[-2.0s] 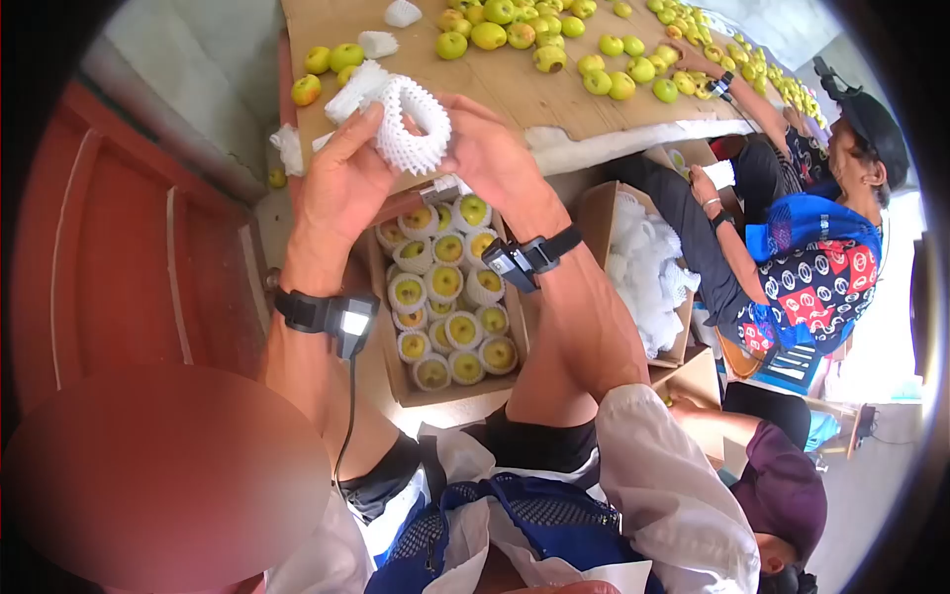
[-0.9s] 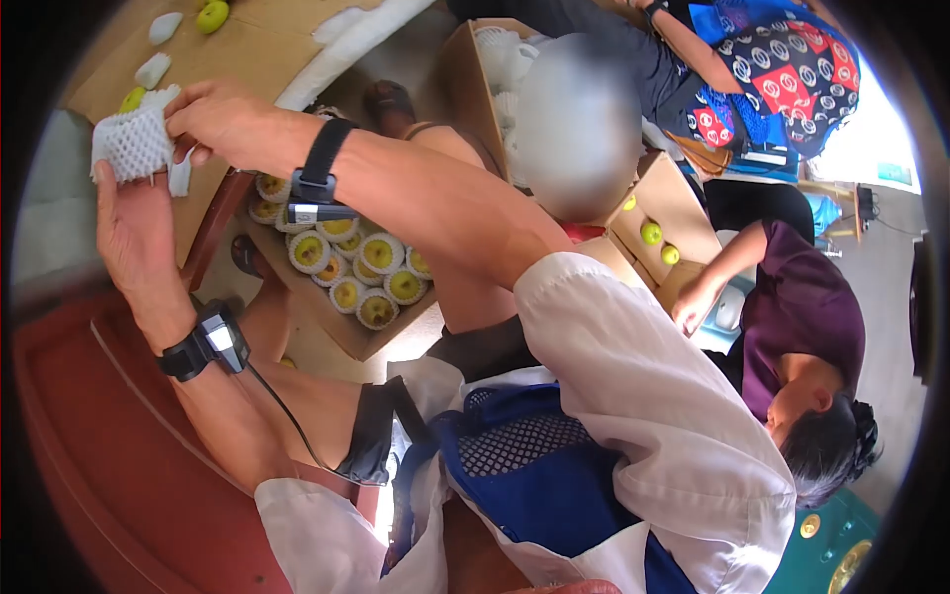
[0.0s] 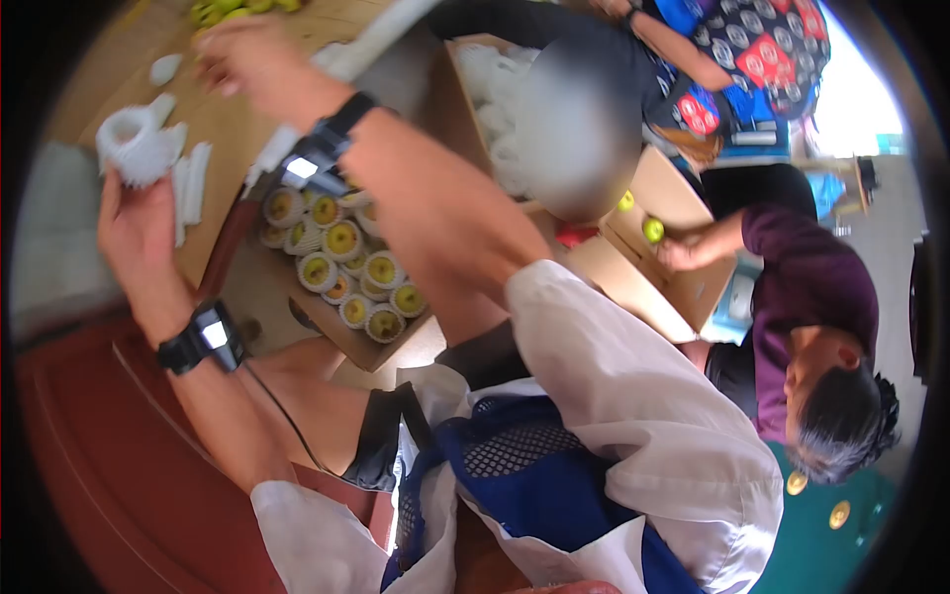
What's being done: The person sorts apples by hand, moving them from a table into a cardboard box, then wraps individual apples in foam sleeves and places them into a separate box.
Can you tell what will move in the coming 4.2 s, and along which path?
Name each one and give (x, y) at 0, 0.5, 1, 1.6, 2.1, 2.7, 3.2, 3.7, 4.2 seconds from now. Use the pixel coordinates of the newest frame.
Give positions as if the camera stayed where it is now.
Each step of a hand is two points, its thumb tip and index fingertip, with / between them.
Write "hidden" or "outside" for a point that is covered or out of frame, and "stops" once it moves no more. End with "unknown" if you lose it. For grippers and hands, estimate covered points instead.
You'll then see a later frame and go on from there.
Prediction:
white foam net sleeve: (137, 144) (97, 218) (154, 196) (153, 198) (147, 196) (159, 194) (162, 194) (168, 184) (176, 179)
large green apple with a dark spot: hidden hidden hidden (224, 27) (224, 27) (224, 27) (224, 27) (249, 25) (272, 36)
green apple with a dark mark: hidden hidden hidden (217, 41) (217, 41) (217, 41) (217, 41) (234, 46) (235, 52)
small green apple: hidden hidden hidden hidden hidden hidden hidden (240, 22) (255, 54)
left hand: (112, 166)/(125, 133) (76, 239)/(83, 208) (147, 195)/(157, 178) (151, 203)/(157, 189) (146, 202)/(151, 187) (159, 197)/(162, 188) (162, 196)/(165, 190) (169, 187)/(173, 176) (176, 181)/(181, 171)
right hand: (203, 51)/(200, 51) outside outside (202, 11)/(199, 1) (198, 23)/(197, 12) (184, 31)/(189, 22) (187, 33)/(186, 24) (198, 42)/(193, 35) (199, 9)/(205, 5)

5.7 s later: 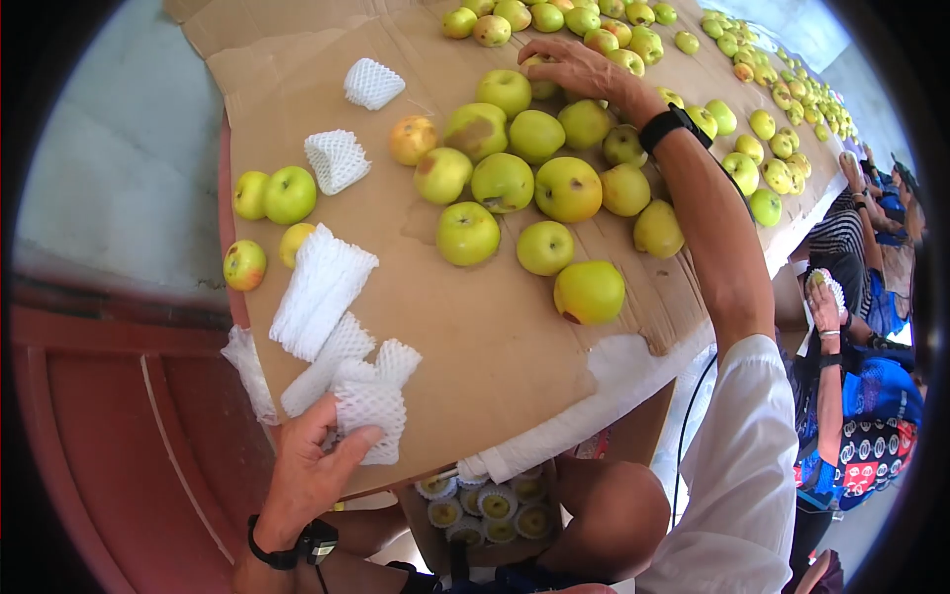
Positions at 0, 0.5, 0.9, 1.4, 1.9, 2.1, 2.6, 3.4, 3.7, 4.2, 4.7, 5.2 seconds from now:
white foam net sleeve: (370, 416) (371, 417) (376, 424) (388, 452) (373, 453) (369, 457) (338, 509) (310, 511) (314, 505) (314, 496) (319, 500) (342, 496)
large green apple with a dark spot: (589, 291) (589, 291) (589, 291) (589, 291) (589, 291) (589, 291) (598, 366) (503, 403) (509, 422) (537, 502) (605, 407) (617, 396)
left hand: (372, 435)/(378, 404) (375, 433)/(380, 403) (381, 436)/(380, 413) (390, 468)/(390, 437) (377, 473)/(361, 456) (373, 481)/(355, 464) (351, 529)/(327, 498) (322, 532)/(300, 497) (321, 525)/(306, 487) (321, 517)/(305, 477) (328, 519)/(308, 481) (348, 516)/(333, 480)
right hand: (534, 79)/(522, 68) (531, 75)/(538, 81) (479, 80)/(478, 61) (412, 162)/(422, 140) (419, 189)/(435, 164) (445, 209)/(416, 168) (583, 418)/(603, 353) (493, 451)/(496, 378) (505, 465)/(505, 392) (607, 475)/(505, 479) (614, 422)/(628, 320) (596, 397)/(635, 328)

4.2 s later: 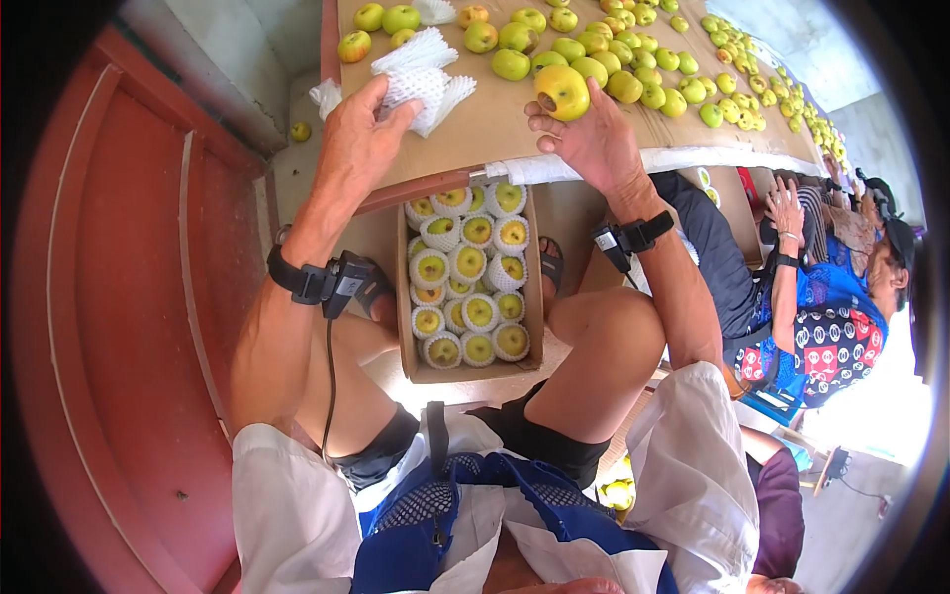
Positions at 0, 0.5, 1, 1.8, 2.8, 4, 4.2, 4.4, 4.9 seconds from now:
white foam net sleeve: (414, 94) (416, 97) (432, 99) (520, 106) (593, 117) (582, 123) (550, 112) (529, 106) (492, 99)
large green apple with a dark spot: (561, 92) (591, 97) (597, 129) (603, 109) (603, 109) (594, 120) (562, 109) (537, 102) (491, 93)
left hand: (413, 105)/(410, 88) (418, 106)/(412, 89) (432, 110)/(426, 96) (489, 95)/(518, 84) (569, 88)/(586, 93) (561, 94)/(552, 100) (526, 85)/(523, 95) (501, 83)/(505, 91) (455, 80)/(468, 86)
right hand: (595, 79)/(543, 84) (596, 94)/(601, 86) (583, 144)/(607, 116) (583, 124)/(563, 104) (626, 100)/(610, 100) (610, 102)/(602, 110) (581, 87)/(574, 96) (557, 74)/(555, 84) (518, 59)/(518, 67)

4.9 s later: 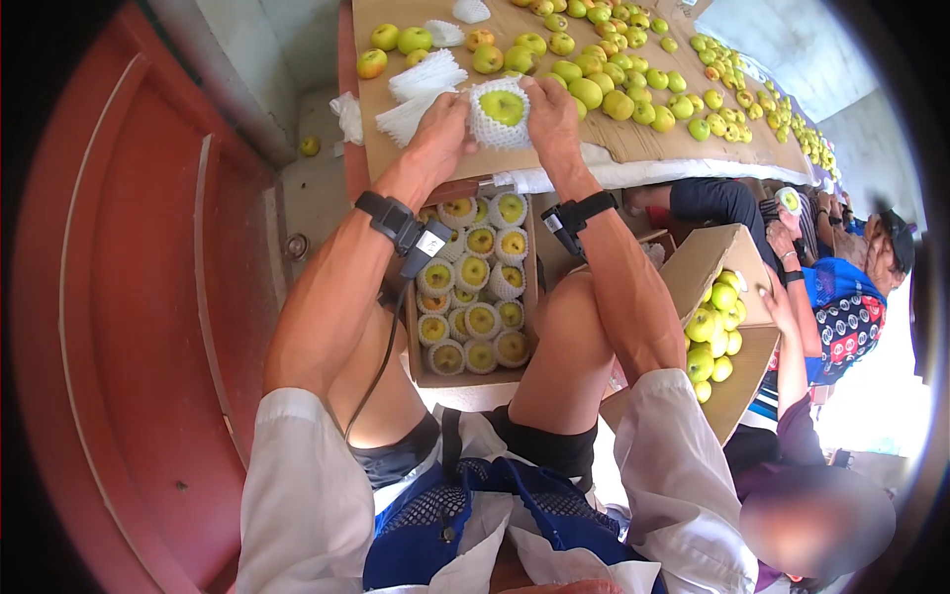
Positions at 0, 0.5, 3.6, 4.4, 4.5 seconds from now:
white foam net sleeve: (500, 114) (501, 113) (438, 308) stops
large green apple with a dark spot: (502, 107) (501, 105) (440, 305) stops
left hand: (468, 96)/(479, 102) (464, 92)/(479, 109) (424, 143)/(427, 154) (448, 119)/(450, 121) (439, 110)/(440, 110)
right hand: (523, 79)/(522, 87) (525, 76)/(520, 85) (431, 321)/(454, 301) stops

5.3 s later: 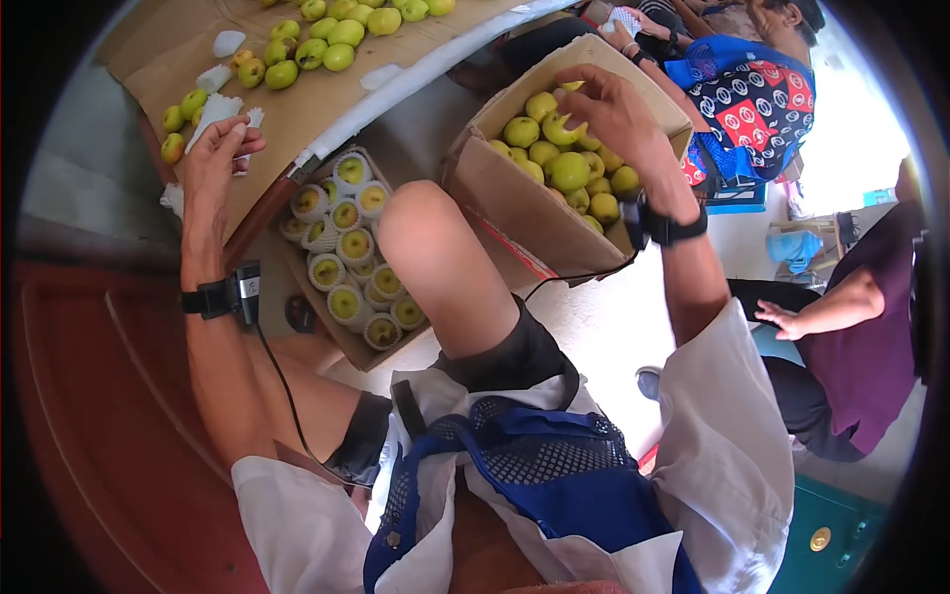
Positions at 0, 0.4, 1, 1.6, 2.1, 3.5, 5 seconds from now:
yellow-green apple: hidden hidden (561, 126) (581, 89) outside hidden hidden
green apple: hidden hidden hidden (611, 75) outside hidden hidden
large yellow apple with a red blush: hidden hidden hidden hidden hidden (559, 150) (543, 98)
large green apple: (568, 171) (568, 171) (568, 171) (568, 171) (568, 171) (562, 176) (601, 126)
left hand: (240, 126)/(247, 121) (254, 123)/(262, 119) (259, 121)/(265, 119) (292, 102)/(299, 100) (310, 106)/(314, 107) (342, 108)/(348, 107) (346, 111)/(351, 109)
right hand: (558, 100)/(559, 86) (548, 142)/(565, 111) (557, 145)/(564, 110) (614, 75)/(596, 64) outside (574, 194)/(533, 158) (563, 89)/(552, 98)

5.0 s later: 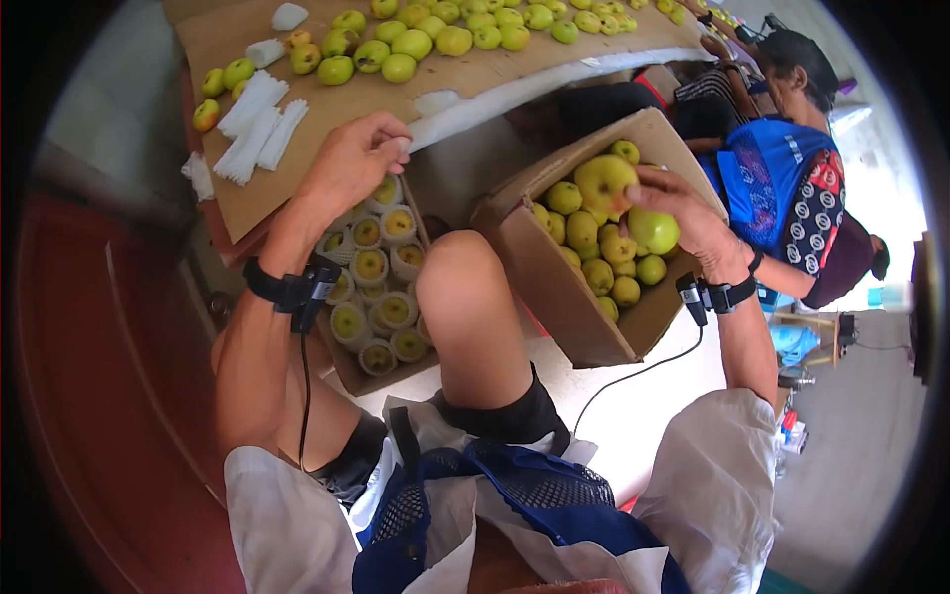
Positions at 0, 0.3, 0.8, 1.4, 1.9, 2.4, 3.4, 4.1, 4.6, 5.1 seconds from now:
large yellow apple with a red blush: (606, 184) (519, 46) hidden hidden hidden hidden hidden hidden hidden hidden
large green apple: (653, 227) (553, 80) outside hidden hidden hidden hidden hidden hidden hidden
left hand: (400, 144)/(406, 142) (401, 146)/(403, 148) (400, 147)/(401, 149) (412, 151)/(416, 153) (408, 152)/(409, 155) (410, 154)/(412, 156) (399, 162)/(400, 157) (400, 173)/(402, 164) (391, 173)/(395, 163) (401, 177)/(401, 165)
right hand: (631, 185)/(612, 182) (536, 37)/(519, 52) (494, 5)/outside (600, 191)/(603, 161) (588, 187)/(597, 158) (586, 204)/(584, 176) (583, 232)/(574, 183) (577, 220)/(566, 181) (583, 226)/(577, 192) (557, 217)/(565, 184)

